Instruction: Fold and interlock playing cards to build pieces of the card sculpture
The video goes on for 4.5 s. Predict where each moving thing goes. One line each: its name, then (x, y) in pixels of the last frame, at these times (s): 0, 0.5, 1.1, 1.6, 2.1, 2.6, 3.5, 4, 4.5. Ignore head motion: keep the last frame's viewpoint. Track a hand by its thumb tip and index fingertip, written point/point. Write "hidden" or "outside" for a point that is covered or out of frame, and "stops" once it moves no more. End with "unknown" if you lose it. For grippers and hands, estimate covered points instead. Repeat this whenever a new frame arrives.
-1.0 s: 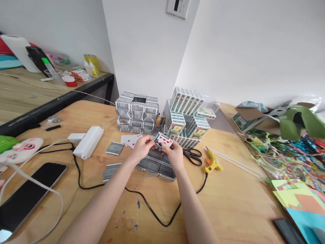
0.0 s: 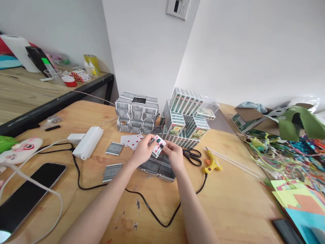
left hand: (158, 142)/(158, 141) (155, 141)/(157, 141) (152, 143)/(157, 141) (151, 143)/(156, 143) (153, 143)/(155, 143) (155, 141)/(155, 142) (156, 143)/(160, 142) (157, 143)/(150, 150) (157, 142)/(151, 149)
right hand: (162, 146)/(161, 142) (160, 146)/(159, 145) (162, 147)/(163, 143) (161, 148)/(163, 145) (162, 148)/(163, 147) (163, 143)/(162, 145) (160, 146)/(159, 153) stops

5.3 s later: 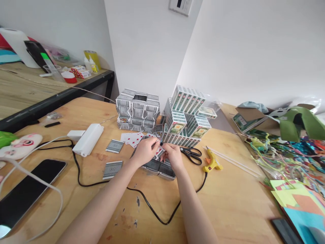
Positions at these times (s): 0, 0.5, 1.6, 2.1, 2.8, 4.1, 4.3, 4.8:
left hand: (159, 143)/(155, 149) (159, 142)/(155, 149) (159, 145)/(162, 143) (158, 145)/(161, 143) (156, 148)/(159, 147) (156, 145)/(160, 145) (157, 145)/(159, 146) (158, 147)/(160, 148)
right hand: (162, 146)/(162, 151) (163, 148)/(161, 151) (166, 143)/(163, 142) (164, 145)/(160, 146) (162, 148)/(158, 146) (163, 147)/(162, 150) (164, 147)/(161, 148) (163, 146)/(160, 150)

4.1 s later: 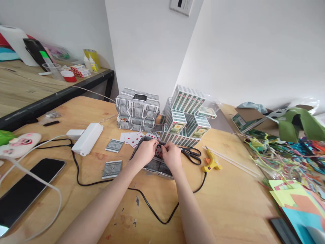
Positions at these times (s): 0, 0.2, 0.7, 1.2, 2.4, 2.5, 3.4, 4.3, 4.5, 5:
left hand: (156, 145)/(159, 144) (156, 145)/(159, 146) (158, 146)/(159, 148) (157, 147)/(158, 149) (159, 145)/(161, 145) (159, 145)/(161, 145) (158, 146)/(162, 142) (156, 142)/(162, 141) (155, 142)/(160, 140) (153, 140)/(159, 137)
right hand: (163, 147)/(162, 149) (163, 146)/(160, 147) (162, 146)/(160, 150) (162, 146)/(160, 151) (165, 146)/(160, 146) (165, 146)/(160, 145) (167, 144)/(162, 144) stops

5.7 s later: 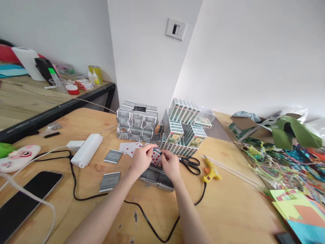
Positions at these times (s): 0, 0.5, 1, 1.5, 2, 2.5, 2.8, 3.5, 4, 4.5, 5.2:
folded interlocked playing cards: (156, 157) (156, 157) (156, 155) (159, 154) (159, 153) (160, 155) (161, 152) (164, 151) (163, 152) (163, 151) (161, 153)
left hand: (151, 150)/(157, 147) (151, 150)/(157, 148) (150, 148)/(155, 145) (155, 151)/(158, 146) (154, 148)/(156, 147) (156, 150)/(161, 147) (153, 147)/(158, 143) (157, 150)/(158, 145) (158, 160)/(160, 157) (155, 155)/(163, 145) (157, 162)/(163, 146)
right hand: (162, 155)/(158, 153) (162, 159)/(156, 154) (162, 156)/(157, 151) (164, 152)/(163, 149) (166, 150)/(162, 152) (167, 150)/(162, 151) (168, 149)/(163, 150) (170, 148)/(165, 147) (169, 149)/(166, 146) (169, 147)/(165, 147) (165, 150)/(162, 149)

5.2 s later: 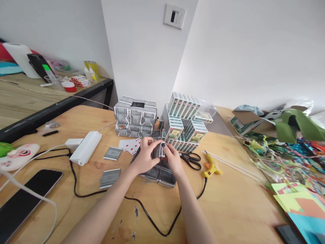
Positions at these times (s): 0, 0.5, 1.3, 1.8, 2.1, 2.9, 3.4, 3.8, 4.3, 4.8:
folded interlocked playing cards: (160, 149) (160, 150) (160, 150) (162, 149) (164, 145) (164, 143) (162, 145) (159, 146) stops
left hand: (157, 158)/(163, 142) (158, 159)/(164, 144) (159, 158)/(164, 141) (162, 160)/(166, 141) (162, 154)/(163, 136) (161, 152)/(160, 139) (159, 155)/(160, 139) (155, 154)/(159, 140) stops
right hand: (165, 146)/(161, 145) (165, 146)/(162, 145) (161, 147)/(160, 145) (163, 149)/(164, 142) (162, 152)/(168, 139) (162, 153)/(168, 137) (169, 145)/(164, 142) (166, 146)/(162, 145) (165, 145)/(161, 152) (163, 146)/(160, 153)

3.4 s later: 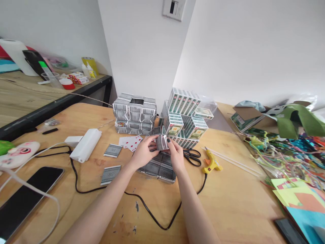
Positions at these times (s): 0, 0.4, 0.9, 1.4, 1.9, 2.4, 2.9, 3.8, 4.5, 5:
folded interlocked playing cards: (162, 142) (159, 143) (159, 144) (159, 145) (159, 145) (159, 145) (159, 145) (157, 142) (157, 144) (157, 147)
left hand: (159, 152)/(160, 137) (155, 151)/(158, 137) (154, 151)/(159, 138) (155, 152)/(160, 139) (155, 152)/(160, 139) (154, 153)/(160, 140) (154, 152)/(160, 140) (153, 150)/(157, 137) (153, 141)/(155, 140) (156, 143)/(153, 148)
right hand: (168, 142)/(164, 139) (165, 143)/(161, 142) (165, 142)/(161, 149) (162, 144)/(159, 150) (163, 143)/(162, 153) (163, 144)/(162, 154) (163, 145)/(161, 154) (160, 147)/(157, 143) (160, 147)/(163, 145) (155, 153)/(158, 152)

